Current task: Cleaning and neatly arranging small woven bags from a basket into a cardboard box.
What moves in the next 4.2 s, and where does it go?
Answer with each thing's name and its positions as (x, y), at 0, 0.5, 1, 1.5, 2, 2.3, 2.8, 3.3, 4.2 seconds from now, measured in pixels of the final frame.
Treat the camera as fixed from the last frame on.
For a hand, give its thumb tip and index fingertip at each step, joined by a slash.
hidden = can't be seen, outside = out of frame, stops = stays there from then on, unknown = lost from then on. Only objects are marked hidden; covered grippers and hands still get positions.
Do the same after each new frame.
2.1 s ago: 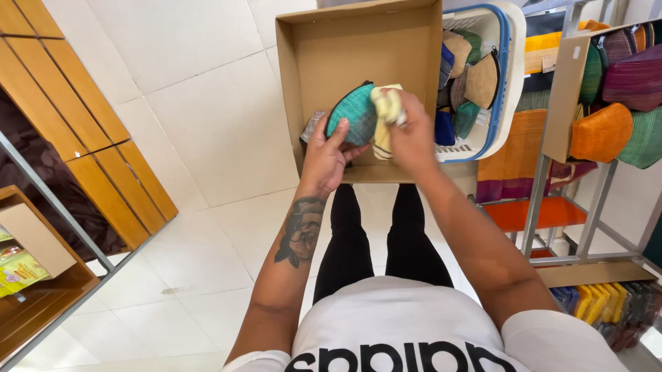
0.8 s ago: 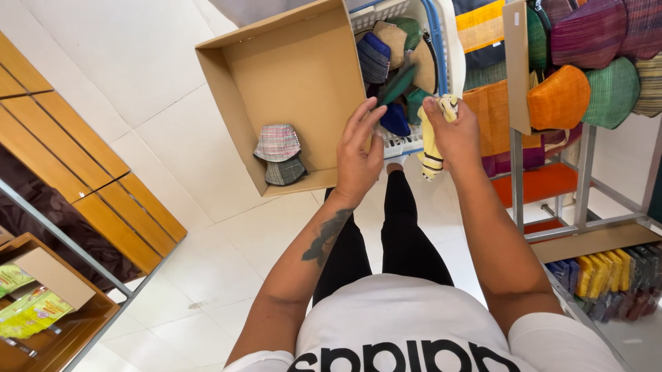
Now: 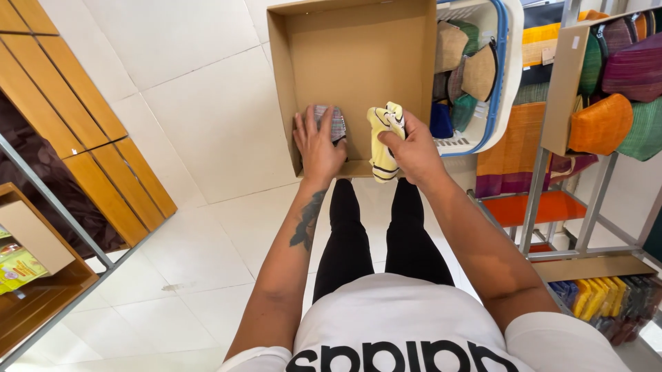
yellow striped cloth: (384, 139) (355, 132) (362, 99) (394, 121) (365, 147) (376, 118) (362, 109) (390, 162) (447, 144)
pink-gray plaid pouch: (331, 121) (323, 110) (342, 117) (353, 116) (339, 120) (338, 121) (340, 118) (362, 111) (442, 85)
dark green woven pouch: (343, 154) (343, 154) (343, 154) (343, 154) (343, 154) (343, 154) hidden hidden (352, 137)
left hand: (344, 144)/(332, 110) (323, 114)/(311, 98) (345, 117)/(345, 113) (339, 112)/(337, 98) (314, 104)/(342, 98) (320, 107)/(338, 103) (326, 106)/(334, 102) (345, 103)/(347, 95) (359, 143)/(344, 122)
right hand: (379, 136)/(383, 113) (353, 137)/(351, 112) (365, 118)/(350, 90) (396, 116)/(392, 92) (360, 149)/(360, 127) (376, 130)/(366, 107) (372, 132)/(347, 105) (370, 141)/(380, 126) (475, 110)/(475, 111)

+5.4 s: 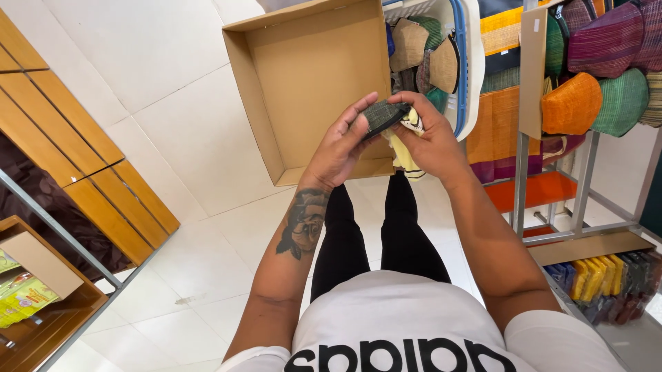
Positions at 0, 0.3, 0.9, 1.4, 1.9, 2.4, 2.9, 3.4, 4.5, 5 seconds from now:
yellow striped cloth: (405, 145) (403, 159) (364, 180) (399, 181) (372, 223) (333, 233) (358, 256) (336, 298) (333, 273) (320, 275)
dark green woven pouch: (382, 117) (367, 127) (350, 137) (369, 184) (339, 204) (297, 243) (287, 265) (309, 301) (300, 286) (293, 260)
left hand: (367, 117)/(373, 92) (376, 146)/(367, 112) (336, 142)/(341, 132) (361, 162)/(371, 151) (326, 182)/(331, 166) (324, 236)/(305, 200) (304, 247)/(283, 217) (251, 265)/(312, 201) (292, 249)/(306, 202) (285, 224)/(287, 199)
right hand: (390, 126)/(389, 97) (389, 140)/(397, 106) (363, 203)/(350, 188) (400, 198)/(395, 182) (371, 232)/(361, 230) (348, 239)/(312, 245) (371, 249)/(340, 255) (345, 298)/(310, 328) (350, 277)/(309, 295) (336, 279)/(298, 301)

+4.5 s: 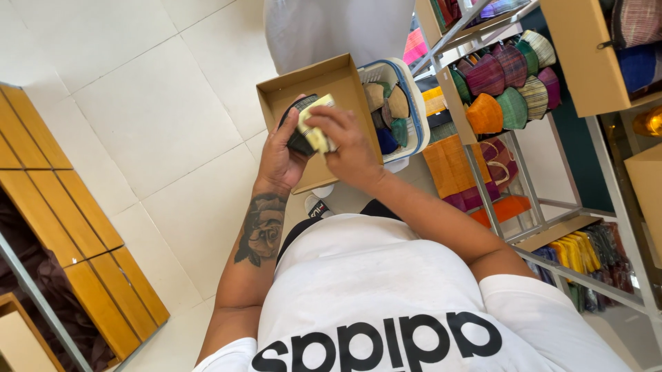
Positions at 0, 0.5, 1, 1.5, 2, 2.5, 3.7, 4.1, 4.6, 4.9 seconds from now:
yellow striped cloth: (317, 123) (310, 134) (347, 155) (357, 149) (332, 125) (341, 155) (326, 143) (296, 144) (332, 162) (337, 143)
dark green woven pouch: (298, 124) (295, 120) (303, 121) (315, 125) (312, 127) (310, 125) (295, 136) (290, 127) (293, 139) (305, 122)
left hand: (293, 111)/(299, 97) (287, 113)/(288, 105) (308, 132)/(291, 112) (310, 127)/(300, 118) (318, 129)/(309, 118) (299, 123)/(291, 118) (266, 114)/(290, 107) (261, 113)/(290, 107) (292, 149)/(286, 126) (302, 132)/(290, 109)
right hand: (329, 146)/(303, 126) (321, 156)/(297, 142) (324, 129)/(324, 101) (338, 122)/(339, 113) (336, 146)/(322, 114) (340, 143)/(335, 119) (317, 142)/(308, 122) (304, 167)/(278, 150) (314, 147)/(310, 133) (319, 122)/(311, 96)

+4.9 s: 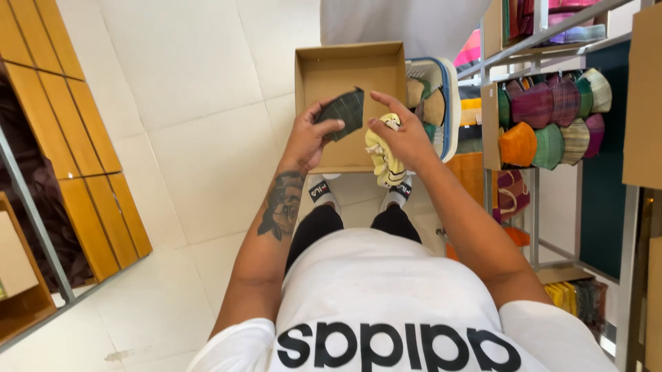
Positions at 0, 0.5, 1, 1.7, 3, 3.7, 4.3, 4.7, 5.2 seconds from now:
yellow striped cloth: (384, 151) (382, 109) (341, 75) (331, 68) (456, 124) (450, 98) (365, 91) (322, 88) (318, 85)
dark green woven pouch: (342, 113) (342, 100) (314, 66) (305, 58) (291, 58) stops
tan pouch with black zipper: (433, 107) (433, 107) (433, 107) (433, 107) (421, 104) (432, 85) (338, 84) (301, 79) (297, 78)
left hand: (344, 128)/(337, 99) (337, 96)/(330, 76) (309, 78)/(294, 73) (303, 67)/(291, 64) (448, 102)/(428, 85) (429, 96)/(431, 75) (324, 83)/(305, 61) (300, 94)/(279, 86) (302, 87)/(282, 80)
right hand: (371, 125)/(368, 95) (362, 86)/(363, 72) (328, 56)/(327, 43) (319, 44)/(320, 35) (453, 101)/(453, 92) (442, 79)/(448, 66) (353, 71)/(357, 57) (316, 68)/(317, 60) (310, 63)/(310, 55)

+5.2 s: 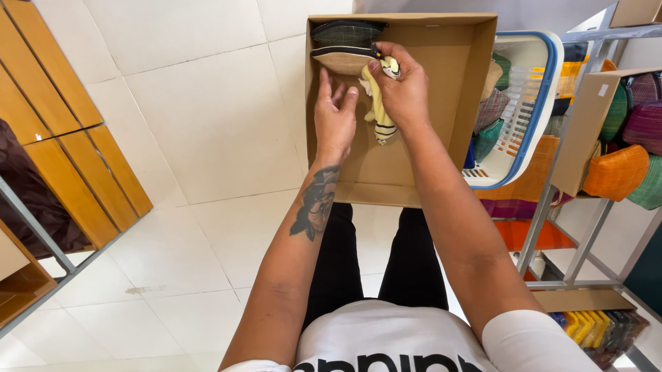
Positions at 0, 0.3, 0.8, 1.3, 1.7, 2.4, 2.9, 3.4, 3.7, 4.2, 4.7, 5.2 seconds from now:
yellow striped cloth: (379, 101) (379, 100) (378, 106) (373, 101) (375, 105) (372, 107) (402, 133) (521, 170) (517, 176) (525, 184) (513, 179) (393, 153)
tan pouch with black zipper: (343, 60) (347, 58) (341, 57) (336, 56) (332, 57) (331, 59) (326, 59) stops
royal blue woven pouch: (470, 155) (470, 155) (470, 155) (470, 155) (470, 155) (470, 155) (470, 155) (470, 155) (463, 135) (502, 125) (478, 130) (355, 113)
left hand: (354, 94)/(324, 72) (355, 95)/(322, 75) (352, 86)/(326, 72) (349, 87)/(322, 73) (346, 90)/(319, 79) (345, 83)/(325, 66) (382, 107)/(362, 86) (496, 150)/(494, 128) (483, 149)/(476, 124) (495, 146)/(508, 115) (442, 139)/(442, 102) (315, 113)/(323, 106)
right hand: (371, 65)/(374, 49) (374, 70)/(385, 41) (372, 74)/(377, 51) (368, 63)/(376, 36) (373, 73)/(381, 50) (368, 79)/(378, 49) (397, 110)/(406, 87) (525, 147)/(532, 132) (517, 157)/(521, 141) (530, 158)/(536, 138) (503, 153)/(527, 115) (375, 126)/(383, 107)

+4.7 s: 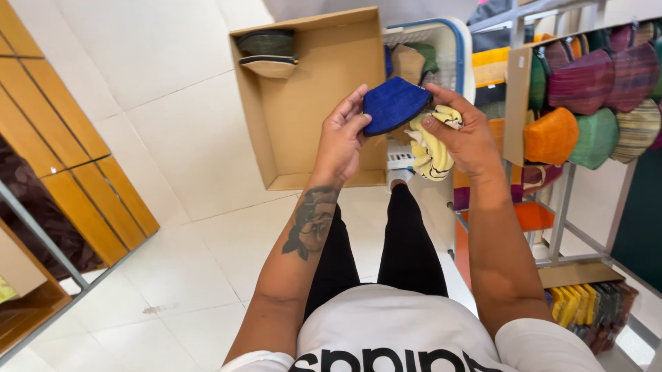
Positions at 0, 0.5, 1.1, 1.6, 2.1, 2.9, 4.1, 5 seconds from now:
yellow striped cloth: (431, 145) (323, 137) (296, 123) (296, 122) (332, 141) (463, 158) (339, 163) (304, 146)
teal woven pouch: (437, 123) (437, 123) (437, 123) (437, 123) (437, 123) (430, 123) (314, 135) (287, 116)
royal blue woven pouch: (394, 105) (291, 108) (270, 90) stops
left hand: (369, 120)/(363, 86) (256, 113)/(266, 107) (251, 98)/(269, 98) (259, 95)/(269, 93) (325, 115)/(324, 102) (444, 134)/(425, 117) (281, 129)/(295, 136) (261, 124)/(277, 122)
right hand: (417, 122)/(430, 84) (303, 115)/(306, 97) (282, 96)/(284, 84) (284, 90)/(285, 78) (331, 106)/(334, 96) (465, 139)/(467, 127) (315, 147)/(316, 125) (285, 124)/(290, 97)

